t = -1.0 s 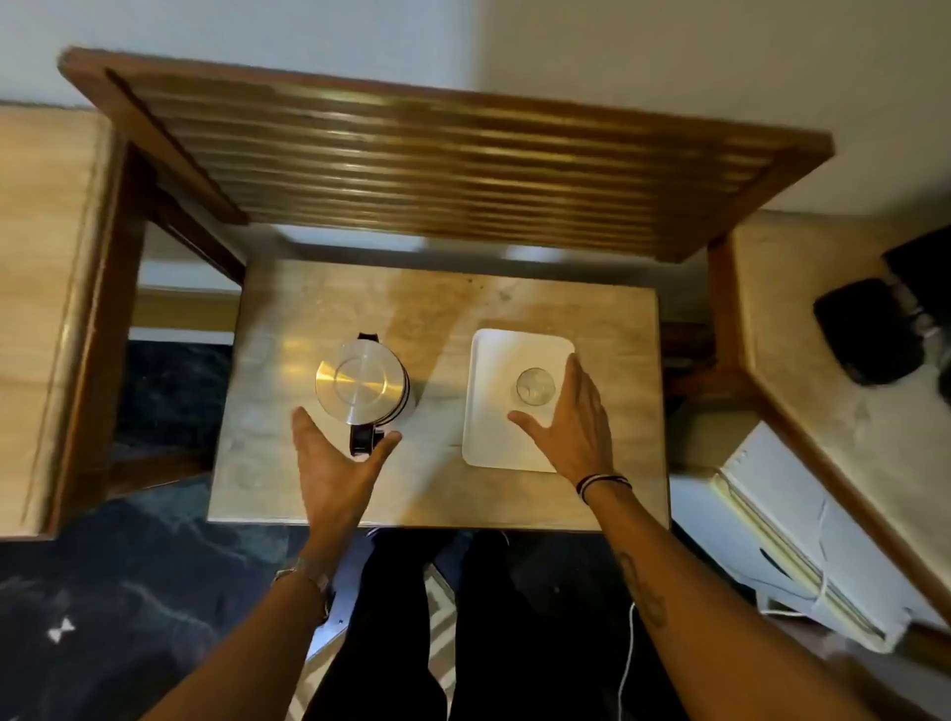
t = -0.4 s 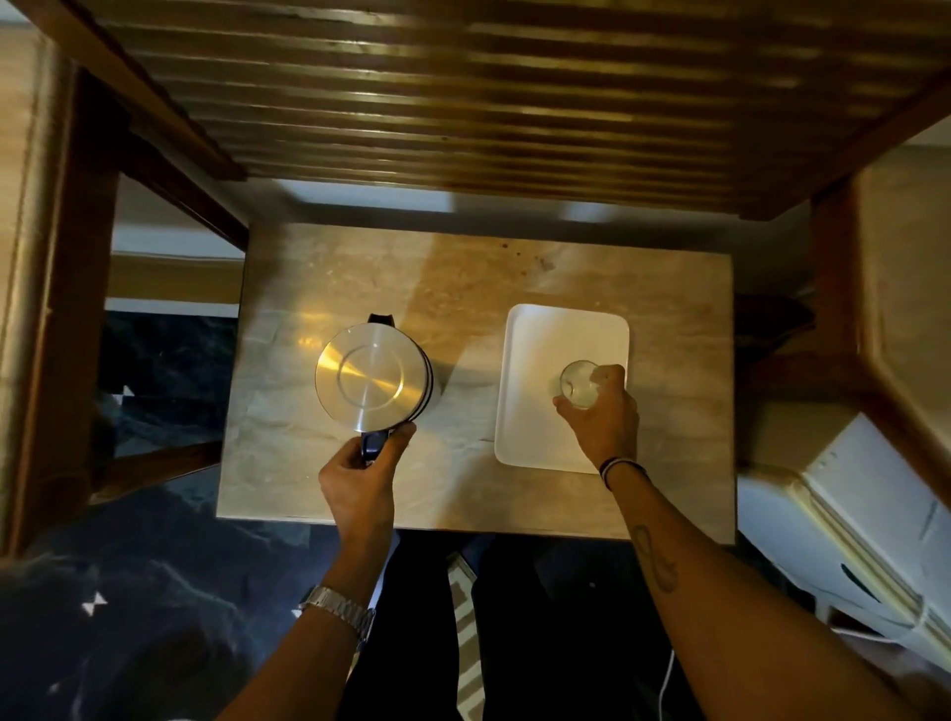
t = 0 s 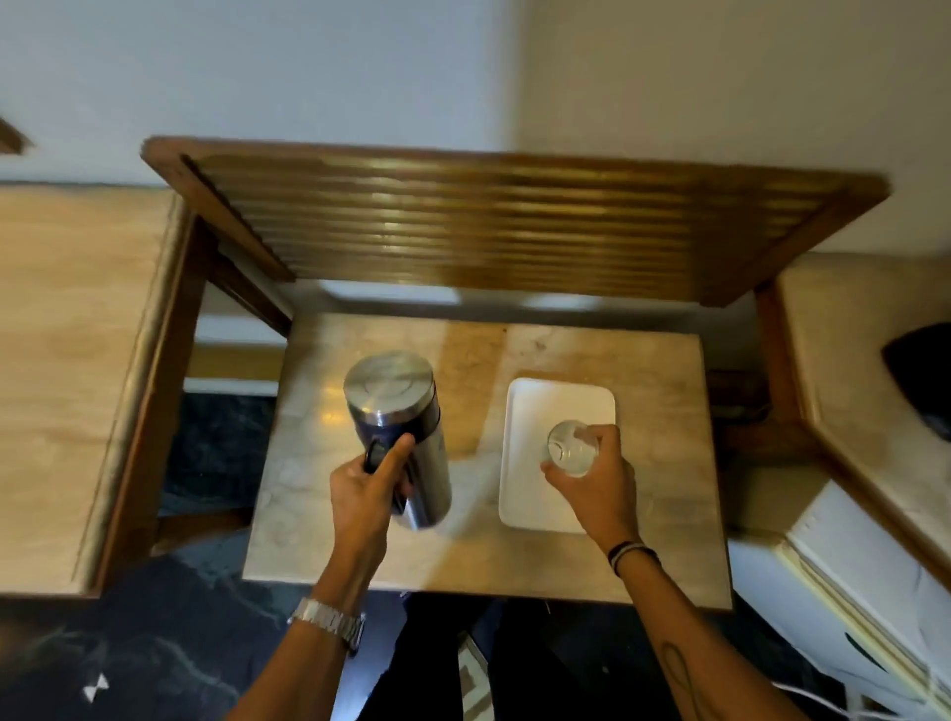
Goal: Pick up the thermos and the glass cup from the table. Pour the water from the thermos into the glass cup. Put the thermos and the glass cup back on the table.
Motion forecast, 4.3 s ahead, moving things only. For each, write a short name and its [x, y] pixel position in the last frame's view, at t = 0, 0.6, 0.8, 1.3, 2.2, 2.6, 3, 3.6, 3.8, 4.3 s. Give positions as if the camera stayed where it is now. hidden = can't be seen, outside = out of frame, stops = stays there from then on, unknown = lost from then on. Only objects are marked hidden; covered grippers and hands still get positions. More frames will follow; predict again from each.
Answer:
steel thermos with blue handle: [404, 443] hidden hidden hidden hidden hidden hidden hidden hidden outside
clear glass cup: [569, 447] hidden hidden hidden hidden hidden hidden hidden hidden outside

